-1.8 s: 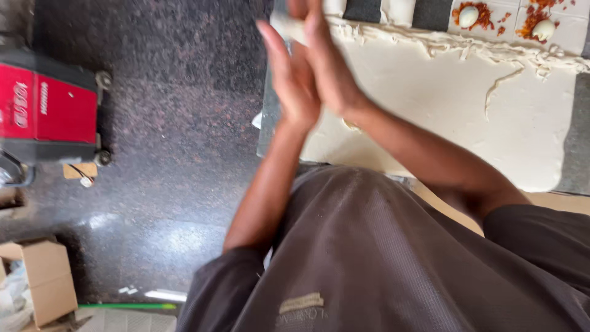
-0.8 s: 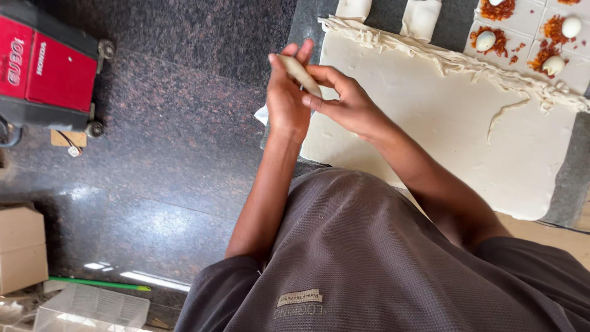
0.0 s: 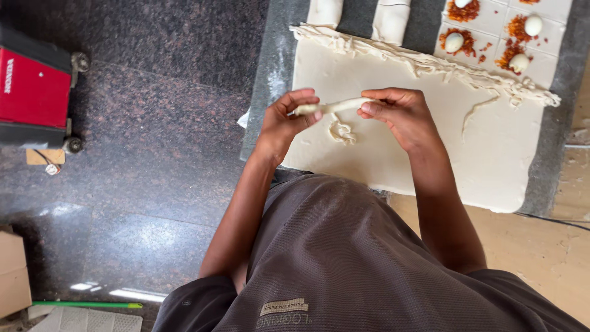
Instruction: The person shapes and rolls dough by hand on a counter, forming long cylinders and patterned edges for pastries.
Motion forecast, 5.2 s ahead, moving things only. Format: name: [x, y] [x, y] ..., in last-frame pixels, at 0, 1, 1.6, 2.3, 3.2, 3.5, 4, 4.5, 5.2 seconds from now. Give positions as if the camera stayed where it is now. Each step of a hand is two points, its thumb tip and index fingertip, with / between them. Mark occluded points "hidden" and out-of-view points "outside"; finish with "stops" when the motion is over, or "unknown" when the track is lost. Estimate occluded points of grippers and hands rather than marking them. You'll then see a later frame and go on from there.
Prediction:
short dough rope: [336, 106] [386, 106] [373, 49] hidden hidden hidden hidden hidden hidden
small dough strip: hidden hidden hidden [370, 143] [389, 154] [484, 167] [497, 175] [489, 133] [438, 127]
left hand: [316, 115]/[312, 96] [361, 105]/[360, 98] [339, 46]/[342, 32] [362, 145]/[379, 127] [359, 136]/[358, 135] [320, 34]/[317, 29] [322, 46]/[323, 29] [354, 50]/[353, 33] [433, 124]/[427, 122]
right hand: [369, 108]/[365, 96] [427, 112]/[425, 104] [407, 58]/[407, 48] [373, 167]/[370, 157] [419, 167]/[406, 173] [486, 155]/[471, 156] [507, 161]/[489, 156] [487, 147]/[486, 126] [445, 134]/[444, 120]

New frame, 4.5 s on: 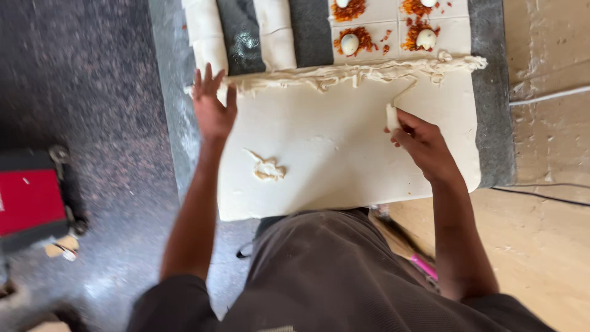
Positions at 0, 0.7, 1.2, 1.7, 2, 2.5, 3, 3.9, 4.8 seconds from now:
small dough strip: [392, 118] [336, 133] [333, 138] [381, 139] [439, 62] hidden hidden hidden hidden
small clump of dough scraps: [268, 169] [268, 169] [268, 169] [268, 169] [268, 169] [268, 169] [282, 169] [349, 120] [364, 114]
left hand: [234, 87]/[225, 72] [331, 131]/[328, 129] [334, 143]/[332, 133] [268, 131]/[267, 122] [306, 72]/[313, 61] [306, 90]/[315, 67] [282, 173]/[276, 147] [337, 84]/[338, 66] [359, 122]/[357, 112]
right hand: [394, 134]/[388, 111] [340, 140]/[336, 126] [344, 144]/[342, 135] [401, 151]/[394, 127] [441, 72]/[451, 51] [408, 75]/[398, 57] [328, 140]/[323, 127] [367, 85]/[366, 67] [367, 112]/[368, 98]

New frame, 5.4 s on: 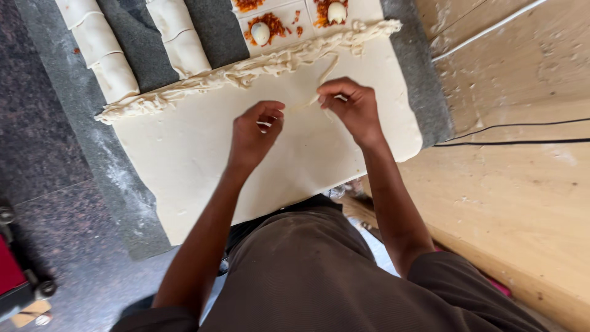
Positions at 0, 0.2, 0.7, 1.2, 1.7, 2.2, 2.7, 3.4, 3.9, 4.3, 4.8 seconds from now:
large flat dough sheet: [272, 138] [272, 138] [272, 138] [272, 138] [272, 138] [261, 158] [274, 153] [275, 155] [275, 160] [274, 153] [267, 153]
long bundle of dough trimmings: [254, 70] [254, 70] [254, 70] [235, 81] [179, 119] [119, 155] [150, 137] [177, 119] [178, 117] stops
left hand: [280, 119]/[280, 107] [274, 108]/[274, 99] [202, 137]/[197, 128] [116, 136]/[110, 127] [110, 135]/[96, 134] [102, 162]/[92, 160] [109, 148]/[108, 149] [111, 149]/[94, 152] [113, 155]/[102, 145] [114, 151]/[108, 146] [119, 150]/[108, 146]
right hand: [324, 102]/[322, 93] [362, 62]/[361, 53] [407, 4]/outside [385, 21]/[386, 15] [201, 119]/[195, 111] [93, 154]/[76, 144] [120, 146]/[113, 140] [129, 142]/[118, 133] [129, 148]/[117, 148] [124, 141]/[104, 124] [130, 163]/[121, 153]

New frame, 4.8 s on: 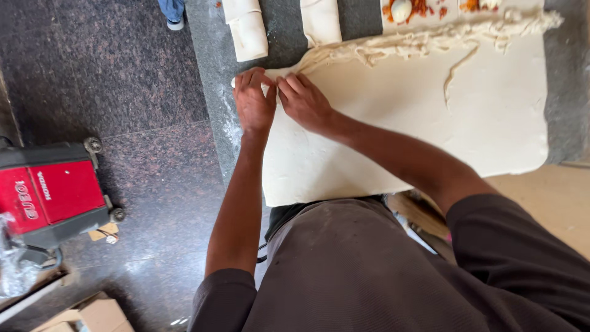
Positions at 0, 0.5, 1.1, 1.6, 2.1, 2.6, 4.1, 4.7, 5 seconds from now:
large flat dough sheet: [401, 115] [402, 111] [391, 112] [391, 115] [359, 119] hidden [353, 122] stops
long bundle of dough trimmings: [401, 46] [396, 41] [388, 39] [389, 42] [380, 47] hidden [396, 41] [405, 43] [400, 43]
left hand: [275, 86]/[270, 80] [280, 78]/[268, 69] [282, 76]/[280, 71] [292, 76]/[281, 71] [306, 69]/[299, 65] unknown
right hand: [289, 100]/[286, 89] [290, 73]/[287, 67] [298, 88]/[294, 81] [316, 60]/[311, 57] [317, 57]/[314, 59] unknown

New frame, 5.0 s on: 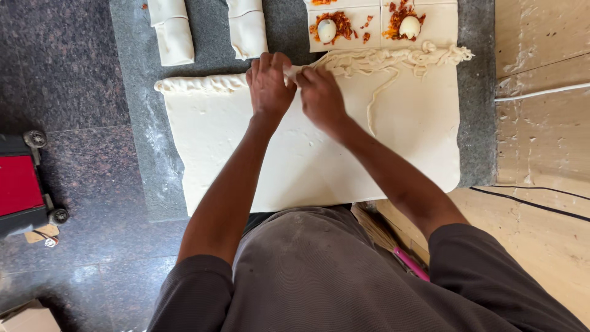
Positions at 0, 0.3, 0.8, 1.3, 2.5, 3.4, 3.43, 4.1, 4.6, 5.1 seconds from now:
large flat dough sheet: [315, 136] [302, 138] [299, 140] [291, 140] [288, 138] [283, 148] [287, 145] [282, 139] [274, 141] [273, 145]
long bundle of dough trimmings: [355, 62] [365, 61] [376, 62] [385, 60] [411, 59] [403, 67] [407, 63] [429, 58] [429, 60] [419, 64]
left hand: [290, 81]/[285, 69] [298, 81]/[292, 68] [299, 84]/[294, 77] [305, 82]/[301, 64] [328, 81]/[322, 65] [343, 81]/[341, 71] [343, 82]/[343, 74] [348, 79]/[355, 76] [354, 77]/[356, 75] [362, 82]/[362, 74]
right hand: [306, 84]/[301, 75] [305, 74]/[301, 70] [312, 76]/[308, 63] [327, 73]/[316, 60] [352, 71]/[343, 66] [360, 91]/[352, 79] [362, 87]/[353, 75] [378, 71]/[374, 55] [382, 73]/[378, 53] [385, 85]/[388, 64]

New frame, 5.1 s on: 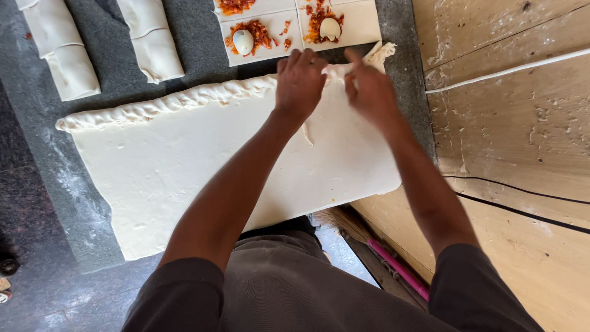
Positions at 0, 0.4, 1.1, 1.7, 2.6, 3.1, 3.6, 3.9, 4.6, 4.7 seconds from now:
large flat dough sheet: [242, 157] [242, 156] [248, 152] [244, 159] [241, 162] [241, 155] [242, 151] [266, 154] [225, 157] [216, 160]
left hand: [325, 78]/[324, 69] [325, 81]/[335, 68] [324, 78]/[328, 64] [326, 80]/[324, 61] [336, 79]/[325, 52] [339, 65]/[328, 31] [337, 72]/[323, 37] [244, 36]/[223, 4] [214, 76]/[194, 44] [208, 89]/[187, 58]
right hand: [349, 78]/[349, 55] [361, 84]/[359, 67] [390, 77]/[384, 63] [385, 73]/[378, 60] [369, 67]/[375, 47] [367, 34]/[378, 7] [360, 52]/[367, 24] [286, 41]/[293, 2] [218, 44]/[218, 8] [213, 56]/[210, 21]

